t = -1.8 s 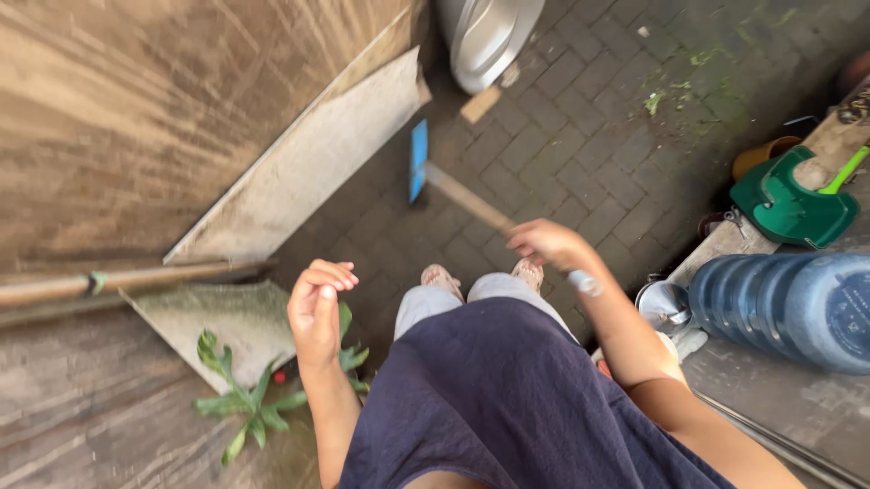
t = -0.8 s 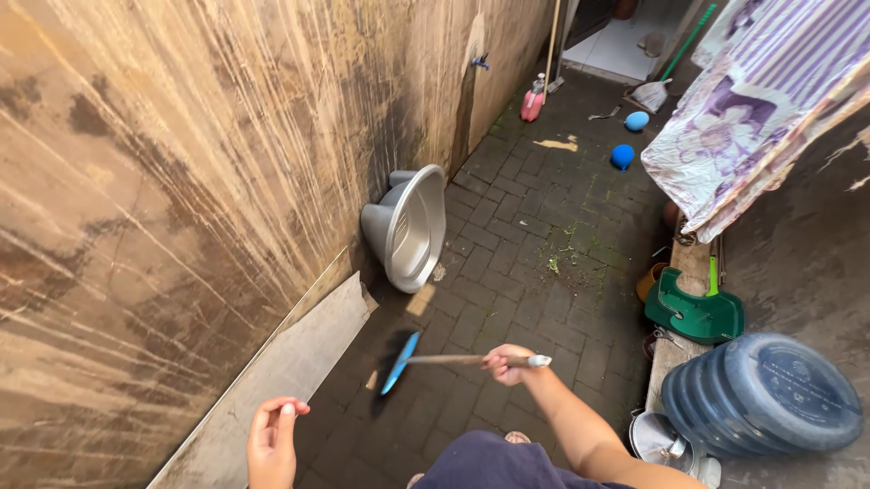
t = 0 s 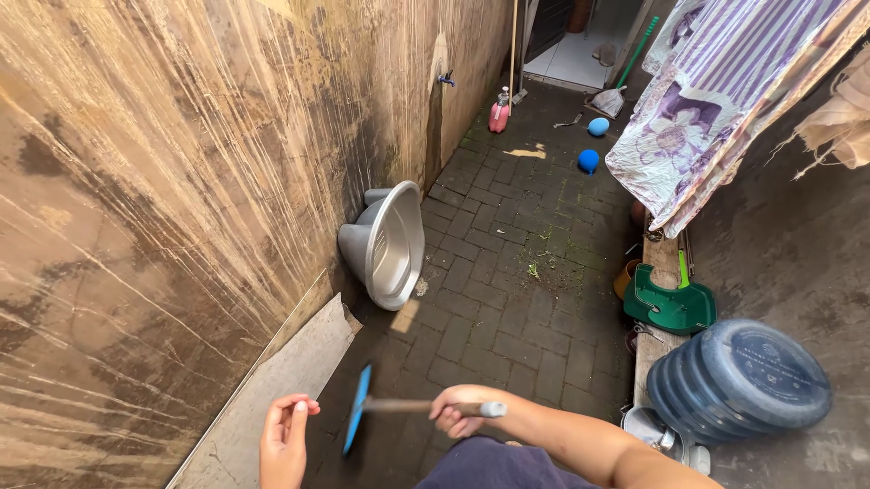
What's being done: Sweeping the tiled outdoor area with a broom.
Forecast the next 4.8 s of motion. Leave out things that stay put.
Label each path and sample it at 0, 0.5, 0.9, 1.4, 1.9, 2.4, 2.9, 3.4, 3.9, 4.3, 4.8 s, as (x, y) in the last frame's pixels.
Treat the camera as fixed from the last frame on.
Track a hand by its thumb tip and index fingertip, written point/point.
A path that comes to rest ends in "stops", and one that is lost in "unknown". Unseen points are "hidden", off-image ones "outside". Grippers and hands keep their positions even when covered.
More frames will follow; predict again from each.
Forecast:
blue broom with wooden handle: (405, 406) (345, 467) (439, 364) (465, 333) (330, 439) (397, 376) (465, 320) (373, 407) (408, 373) (452, 333) (357, 469)
left hand: (301, 407)/(305, 399) (306, 410)/(312, 405) (321, 414)/(328, 412) (310, 423)/(317, 420) (305, 433)/(309, 439) (307, 467)/(308, 478) (313, 470)/(307, 487) (323, 447)/(322, 448) outside/(278, 486) outside outside
right hand: (433, 418)/(445, 410) (372, 448)/(372, 458) (476, 350)/(467, 362) (464, 374)/(466, 371) (353, 427)/(361, 420) (432, 351)/(422, 365) (462, 351)/(467, 351) (396, 401)/(392, 413) (449, 361)/(441, 372) (469, 371)/(473, 369) (417, 463)/(413, 472)

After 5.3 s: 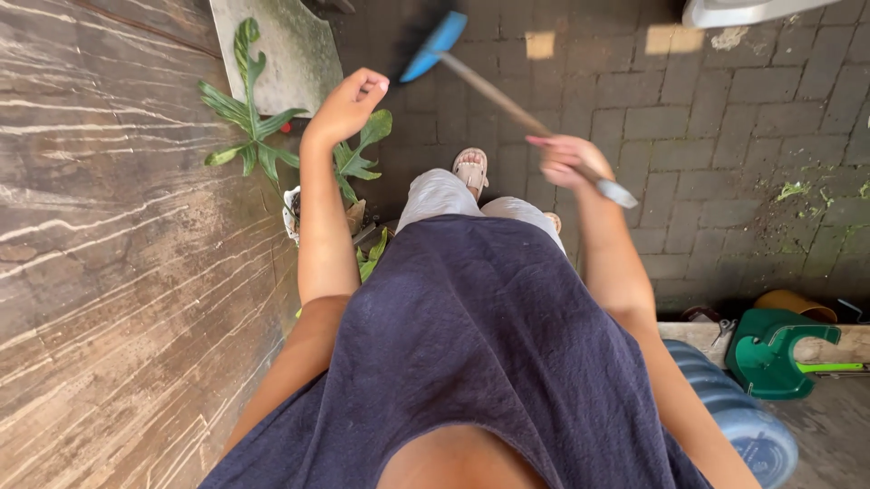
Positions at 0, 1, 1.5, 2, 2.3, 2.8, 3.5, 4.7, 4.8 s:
blue broom with wooden handle: (498, 98) (526, 109) (710, 140) (782, 163) (657, 129) (718, 125) (787, 174) (670, 157) (660, 156)
left hand: (387, 87)/(385, 84) (523, 45)/(517, 44) (600, 71)/(589, 69) (600, 78)/(585, 82) (582, 98)/(572, 104) (564, 88)/(553, 93) (605, 139)/(586, 144) (396, 125)/(395, 130) (397, 122)/(396, 126)
right hand: (550, 141)/(530, 138) (566, 163)/(555, 160) (732, 208)/(712, 199) (762, 245)/(775, 251) (678, 201)/(700, 210) (735, 192)/(713, 184) (776, 245)/(787, 247) (650, 213)/(648, 212) (632, 216)/(637, 218)

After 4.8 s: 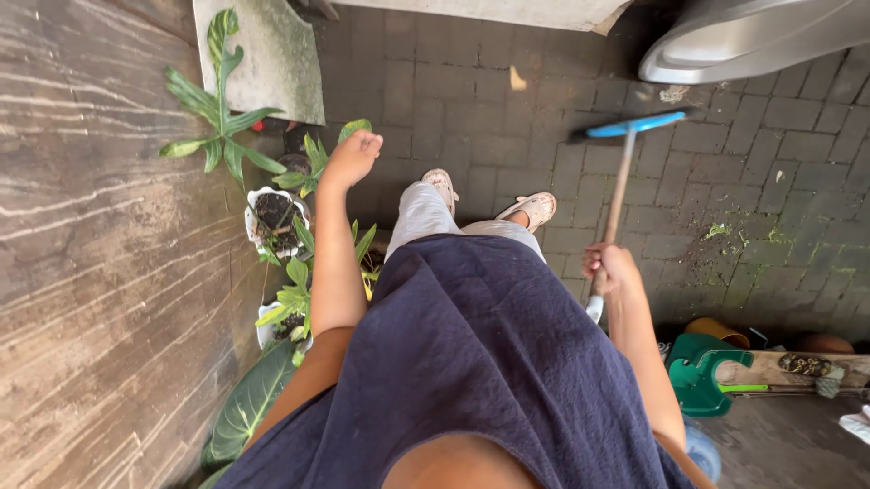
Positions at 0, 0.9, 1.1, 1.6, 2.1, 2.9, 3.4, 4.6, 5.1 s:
blue broom with wooden handle: (618, 194) (497, 130) (589, 178) (570, 150) (622, 185) (455, 155) (587, 155) (736, 255) (798, 231)
left hand: (380, 137)/(377, 141) (373, 140)/(371, 142) (374, 140)/(370, 142) (408, 127)/(405, 128) (398, 110)/(394, 106) (450, 113)/(447, 108) (446, 111)/(442, 111) (795, 51)/(777, 47) outside/(850, 5)
right hand: (591, 246)/(596, 248) (545, 191)/(529, 189) (607, 236)/(598, 233) (568, 246)/(569, 242) (604, 233)/(599, 229) (483, 223)/(486, 229) (597, 230)/(585, 228) (710, 290)/(703, 288) (724, 285)/(723, 286)

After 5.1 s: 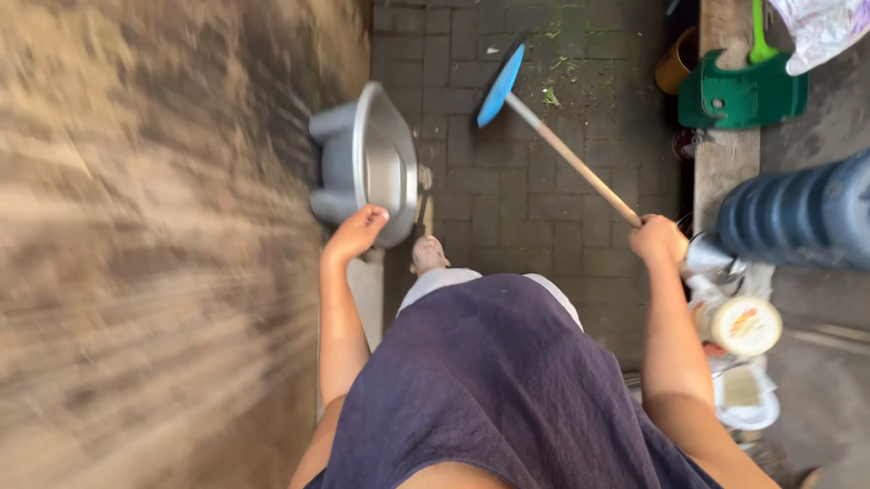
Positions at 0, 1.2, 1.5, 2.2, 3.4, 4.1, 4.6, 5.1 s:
blue broom with wooden handle: (571, 158) (561, 425) (555, 441) (552, 447) (534, 475) (535, 337) (544, 419) (478, 474)
left hand: (388, 215)/(386, 214) (473, 285)/(472, 273) (466, 306)/(472, 287) (456, 300)/(457, 286) (463, 310)/(465, 298) (421, 295)/(422, 283) (441, 298)/(441, 287) (437, 269)/(438, 261)
right hand: (634, 232)/(636, 223) (561, 459)/(559, 459) (543, 475)/(545, 474) (547, 488)/(548, 487) outside (504, 390)/(504, 400) (475, 470)/(466, 478) (434, 466)/(432, 478)

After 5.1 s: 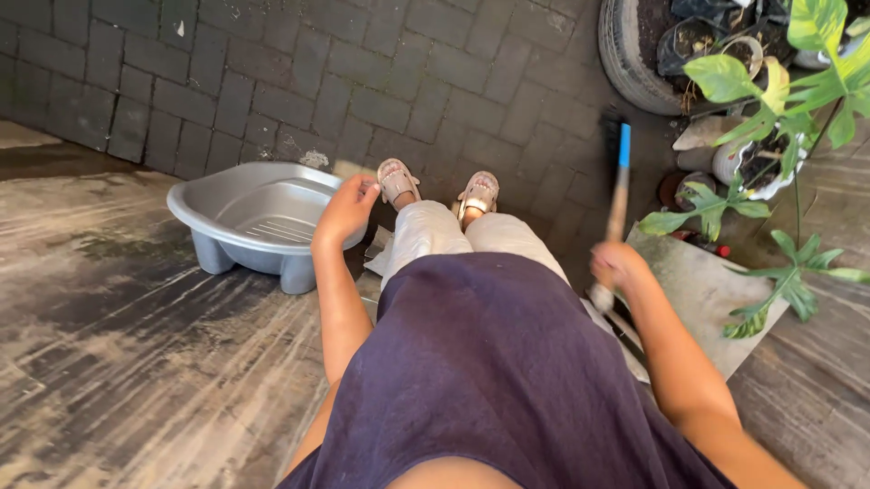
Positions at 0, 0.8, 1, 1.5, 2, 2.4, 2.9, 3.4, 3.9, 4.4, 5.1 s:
blue broom with wooden handle: (617, 211) (405, 99) (495, 115) (469, 134) (319, 73) (539, 110) (376, 117) (372, 73) (565, 84) (359, 36) (581, 18)
left hand: (380, 188)/(375, 182) (312, 142)/(310, 135) (287, 145)/(284, 139) (261, 180)/(258, 175) (256, 164)/(254, 158) (261, 159)/(259, 155) (260, 160)/(260, 153) (264, 141)/(263, 135) (282, 160)/(279, 156) (296, 125)/(294, 120) (289, 128)/(288, 126)
right hand: (591, 251)/(599, 257) (445, 179)/(450, 182) (503, 195)/(512, 199) (445, 164)/(450, 161) (379, 147)/(394, 150) (525, 168)/(529, 167) (368, 162)/(369, 159) (423, 154)/(436, 157) (529, 122)/(533, 116) (397, 104)/(406, 99) (555, 77)/(562, 72)

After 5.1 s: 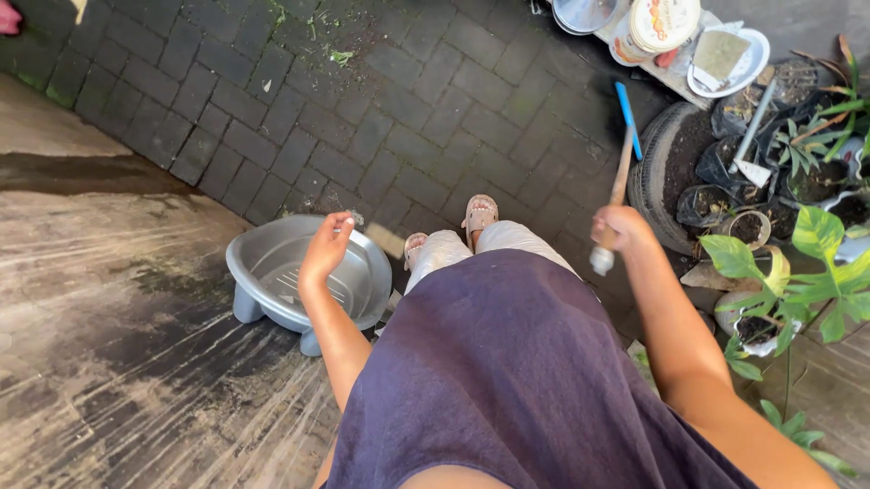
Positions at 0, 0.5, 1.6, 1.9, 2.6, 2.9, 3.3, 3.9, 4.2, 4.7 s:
blue broom with wooden handle: (621, 174) (463, 107) (468, 136) (457, 125) (578, 149) (450, 109) (526, 117) (516, 100) (459, 67) (595, 158)
left hand: (351, 220)/(349, 213) (341, 227)/(336, 221) (354, 238)/(351, 231) (358, 224)/(355, 218) (383, 221)/(379, 213) (372, 218)/(369, 212) (383, 205)/(378, 198) (378, 240)/(377, 231) (374, 224)/(372, 214) (378, 209)/(378, 202)
right hand: (590, 214)/(597, 212) (473, 166)/(480, 163) (460, 178)/(466, 177) (479, 175)/(498, 175) (550, 193)/(553, 186) (472, 163)/(482, 161) (542, 193)/(548, 192) (496, 147)/(496, 138) (483, 129)/(493, 129) (578, 202)/(590, 202)

